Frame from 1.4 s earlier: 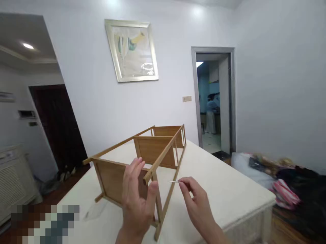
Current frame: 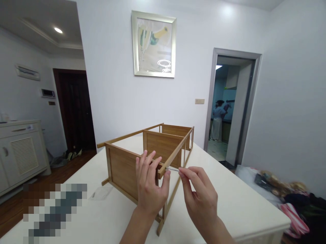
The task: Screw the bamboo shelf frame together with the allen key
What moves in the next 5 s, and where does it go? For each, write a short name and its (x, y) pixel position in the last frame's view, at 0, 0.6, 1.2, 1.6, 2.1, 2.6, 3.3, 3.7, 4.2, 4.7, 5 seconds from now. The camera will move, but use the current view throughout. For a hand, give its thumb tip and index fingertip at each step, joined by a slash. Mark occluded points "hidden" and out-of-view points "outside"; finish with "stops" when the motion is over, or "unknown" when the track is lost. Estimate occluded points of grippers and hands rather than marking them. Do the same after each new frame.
silver allen key: (174, 169) (173, 173) (173, 171) (173, 171) (173, 170) (173, 171) (174, 171) (175, 171) (174, 171) (174, 170) (181, 172)
left hand: (165, 169)/(162, 159) (164, 170)/(165, 162) (164, 170)/(165, 161) (164, 170)/(165, 162) (164, 169)/(165, 162) (165, 169)/(164, 161) (164, 169)/(164, 161) (164, 169)/(164, 161) (164, 169)/(165, 161) (164, 170)/(164, 161) (161, 184)/(157, 168)
right hand: (184, 174)/(179, 169) (183, 181)/(176, 174) (183, 176)/(177, 170) (180, 179)/(177, 173) (182, 182)/(177, 173) (180, 174)/(178, 171) (184, 167)/(180, 164) (182, 175)/(181, 166) (183, 174)/(180, 175) (182, 177)/(177, 175) (191, 174)/(186, 174)

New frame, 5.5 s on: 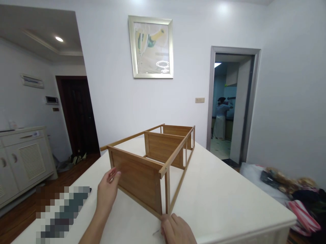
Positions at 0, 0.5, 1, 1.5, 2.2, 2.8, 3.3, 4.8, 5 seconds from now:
bamboo shelf frame: (155, 161) (160, 159) (168, 157) (176, 160) (181, 161) (181, 161) (181, 160) (184, 164) (183, 163)
silver allen key: (159, 231) (179, 212) (195, 196) (206, 189) (170, 204) (166, 209) (162, 208) (160, 229) (164, 235)
left hand: (120, 170)/(117, 167) (122, 161)/(123, 162) (133, 164)/(135, 170) (149, 177)/(152, 180) (159, 200)/(160, 195) (161, 215)/(163, 211) (160, 210)/(165, 217) (154, 224)/(160, 226) (154, 226)/(163, 235)
right hand: (166, 225)/(161, 231) (186, 212)/(177, 212) (201, 194)/(199, 200) (211, 183)/(210, 187) (174, 199)/(174, 206) (170, 208)/(166, 209) (166, 212)/(161, 205) (182, 223)/(169, 214) (178, 220)/(167, 212)

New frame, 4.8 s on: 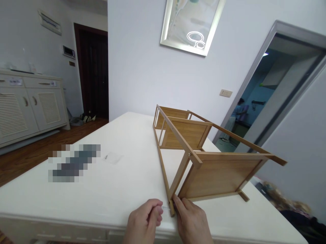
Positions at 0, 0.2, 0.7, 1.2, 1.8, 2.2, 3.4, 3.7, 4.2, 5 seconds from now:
bamboo shelf frame: (200, 156) (199, 154) (198, 151) (199, 150) (199, 149) (199, 148) stops
silver allen key: (164, 207) (167, 215) (171, 210) (172, 209) (166, 201) (159, 183) stops
left hand: (159, 202)/(162, 204) (160, 205)/(164, 213) (167, 201)/(167, 211) (167, 199)/(168, 208) (163, 191)/(164, 199) (157, 182)/(158, 180) (159, 181)/(156, 179) (160, 182)/(158, 185) (157, 186)/(160, 185) (154, 184)/(157, 182)
right hand: (184, 209)/(172, 196) (181, 205)/(170, 194) (178, 203)/(169, 193) (190, 202)/(188, 198) (182, 193)/(176, 185) (180, 189)/(176, 184) (181, 188)/(178, 187) (181, 188)/(177, 186) stops

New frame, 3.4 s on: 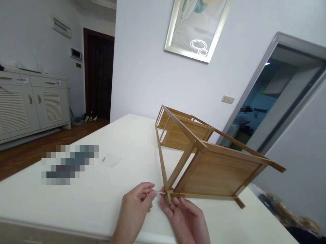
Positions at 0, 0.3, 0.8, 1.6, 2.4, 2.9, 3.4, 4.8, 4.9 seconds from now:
left hand: (157, 188)/(154, 185) (158, 189)/(156, 192) (155, 193)/(158, 192) (151, 191)/(154, 189) (154, 187)/(154, 194) (152, 191)/(150, 182) (151, 191)/(153, 187) (150, 192)/(152, 186) (151, 192)/(153, 189)

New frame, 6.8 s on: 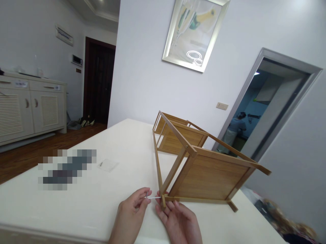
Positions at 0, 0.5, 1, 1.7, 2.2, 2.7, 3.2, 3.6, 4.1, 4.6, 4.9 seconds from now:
left hand: (148, 196)/(149, 189) (148, 194)/(149, 192) (149, 195)/(152, 195) (149, 195)/(151, 195) (151, 192)/(149, 187) (151, 193)/(150, 191) (151, 192)/(148, 207) (150, 196)/(150, 206) (152, 197)/(152, 197) (152, 190)/(151, 195) (152, 189)/(151, 194)
right hand: (175, 201)/(171, 199) (172, 197)/(166, 195) (166, 194)/(164, 195) (166, 195)/(165, 197) (167, 200)/(167, 199) (167, 200)/(166, 193) (167, 195)/(164, 195) (168, 192)/(166, 196) stops

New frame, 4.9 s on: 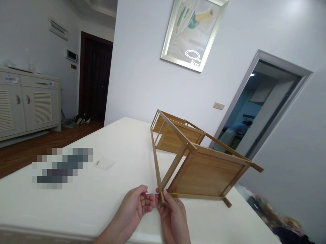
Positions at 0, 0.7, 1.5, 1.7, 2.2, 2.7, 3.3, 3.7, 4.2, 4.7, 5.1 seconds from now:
left hand: (149, 186)/(149, 192) (147, 191)/(146, 196) (144, 190)/(145, 196) (144, 191)/(145, 197) (145, 193)/(148, 198) (149, 188)/(152, 193) (150, 185)/(146, 192) (145, 192)/(151, 186) (148, 188)/(149, 195) (151, 186)/(143, 197) (150, 187)/(148, 195)

